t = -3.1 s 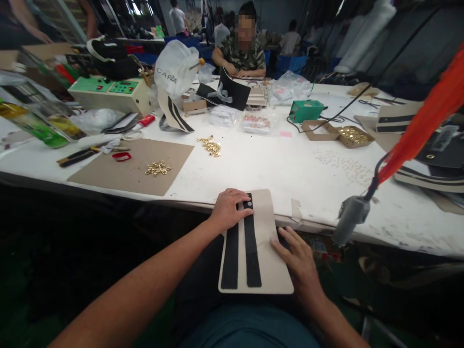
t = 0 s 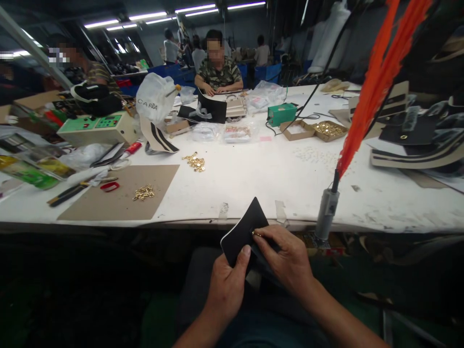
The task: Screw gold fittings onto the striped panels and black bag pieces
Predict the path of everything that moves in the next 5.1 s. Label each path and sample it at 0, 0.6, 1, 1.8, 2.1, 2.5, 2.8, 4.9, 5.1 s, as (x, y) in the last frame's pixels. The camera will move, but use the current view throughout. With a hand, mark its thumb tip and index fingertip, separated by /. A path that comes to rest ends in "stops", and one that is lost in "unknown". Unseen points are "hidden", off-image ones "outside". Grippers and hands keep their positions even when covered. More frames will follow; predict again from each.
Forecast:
black and striped beige bag panel: (250, 246) (231, 251) (229, 263) (239, 266) (237, 256) (241, 250) (239, 252) (240, 232) (240, 231)
gold ring fitting: (254, 233) (232, 232) (225, 256) (233, 256) hidden hidden hidden hidden hidden
left hand: (249, 246)/(251, 240) (228, 278)/(244, 243) (226, 294)/(220, 260) (229, 263)/(229, 262) (230, 235)/(226, 230) (236, 213)/(234, 206) (230, 207)/(222, 189) (235, 217)/(236, 208) (235, 217)/(237, 208)
right hand: (257, 237)/(254, 236) (235, 279)/(235, 232) (241, 276)/(224, 256) (241, 265)/(232, 261) (238, 232)/(239, 238) (243, 211)/(244, 214) (242, 209)/(245, 211) (307, 169)/(310, 170) (308, 169)/(310, 172)

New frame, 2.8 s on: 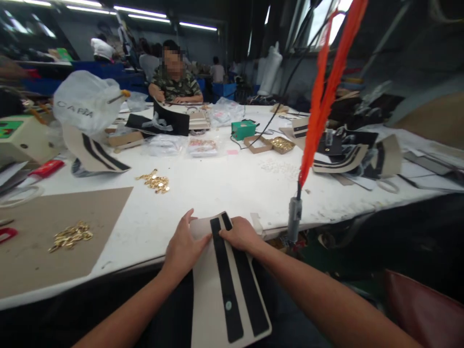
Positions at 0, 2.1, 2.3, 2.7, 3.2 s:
black and striped beige bag panel: (227, 282) (224, 258) (223, 257) (224, 267) (227, 285)
left hand: (210, 232)/(198, 213) (216, 241)/(216, 231) (217, 242)/(217, 231) (218, 243)/(218, 232) (221, 244)/(219, 232)
right hand: (223, 231)/(226, 233) (275, 180)/(277, 181) (276, 181)/(277, 183) (279, 178)/(279, 182) (309, 223)/(309, 218)

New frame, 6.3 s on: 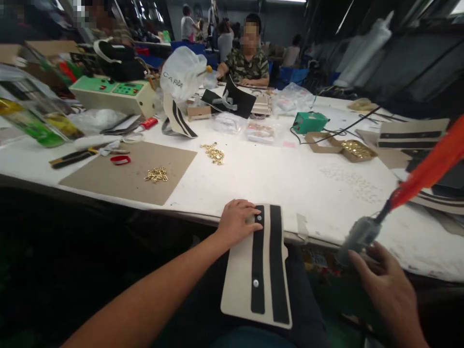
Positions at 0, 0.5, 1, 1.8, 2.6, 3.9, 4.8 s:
black and striped beige bag panel: (257, 266) (257, 261) (254, 260) (252, 261) (255, 268) (259, 276) (249, 241)
gray electric screwdriver: (360, 240) (343, 205) (296, 187) (283, 184) (292, 192) (350, 238) (350, 238)
left hand: (261, 228)/(260, 214) (261, 226)/(261, 213) (262, 226)/(261, 213) (262, 227)/(261, 215) (262, 227)/(261, 215) (262, 225)/(261, 215) (253, 238)/(256, 236)
right hand: (350, 249)/(367, 246) (322, 210)/(322, 204) (270, 187)/(277, 195) (256, 194)/(264, 203) (263, 199)/(268, 205) (280, 258)/(267, 250) (258, 256)/(263, 252)

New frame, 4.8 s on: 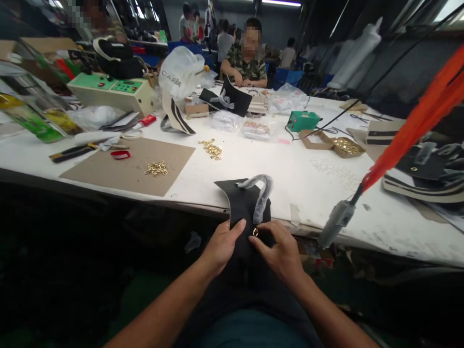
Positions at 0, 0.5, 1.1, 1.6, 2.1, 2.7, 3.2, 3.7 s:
black and striped beige bag panel: (245, 220) (240, 209) (240, 213) (241, 226) (249, 234) (263, 240) (428, 324) outside
gold ring fitting: (256, 232) (250, 228) (244, 235) (250, 253) hidden hidden hidden hidden
left hand: (249, 220)/(252, 221) (243, 219)/(247, 224) (239, 221)/(242, 228) (235, 226)/(242, 229) (246, 226)/(250, 226) (257, 237)/(259, 232) unknown
right hand: (254, 237)/(258, 233) (254, 233)/(247, 228) (256, 239)/(247, 232) (246, 204)/(244, 201) (250, 221)/(251, 218) (266, 223)/(266, 219) (399, 292)/(388, 292) outside/(453, 208)

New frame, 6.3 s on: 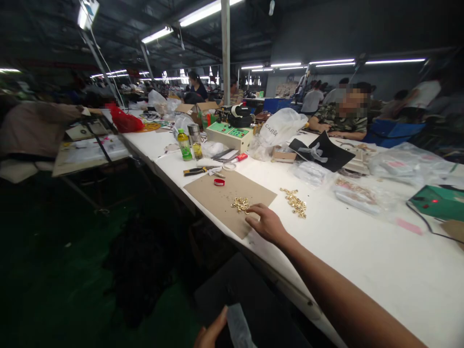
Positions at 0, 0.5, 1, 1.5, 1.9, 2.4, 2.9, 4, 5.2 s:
black and striped beige bag panel: (243, 309) (247, 301) (255, 314) outside outside outside outside outside outside
gold ring fitting: hidden (250, 207) (276, 217) (386, 335) outside outside outside outside hidden
left hand: (220, 305)/(220, 300) (228, 298)/(221, 291) (237, 302)/(233, 291) (320, 336)/(312, 311) outside outside outside outside outside/(369, 336)
right hand: (251, 219)/(248, 214) (251, 213)/(247, 209) (276, 218)/(273, 218) (399, 341)/(375, 321) outside outside outside outside outside

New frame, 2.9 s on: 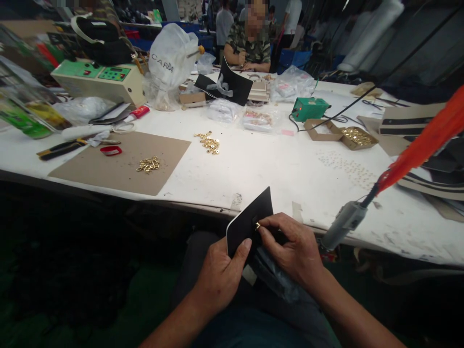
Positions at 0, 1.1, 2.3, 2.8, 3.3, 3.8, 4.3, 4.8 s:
black and striped beige bag panel: (254, 232) (261, 258) (250, 248) (249, 249) (251, 232) (251, 223) stops
gold ring fitting: (258, 225) (254, 240) hidden hidden hidden hidden hidden hidden
left hand: (250, 240)/(255, 229) (267, 298)/(247, 249) (244, 226)/(242, 216) (244, 203)/(239, 182) (250, 205)/(250, 196) (249, 207)/(249, 196) stops
right hand: (263, 228)/(258, 229) (254, 274)/(252, 245) (254, 224)/(253, 228) (252, 203)/(255, 208) (266, 206)/(271, 193) (348, 173)/(344, 172) (328, 163)/(331, 165) (329, 162)/(330, 167)

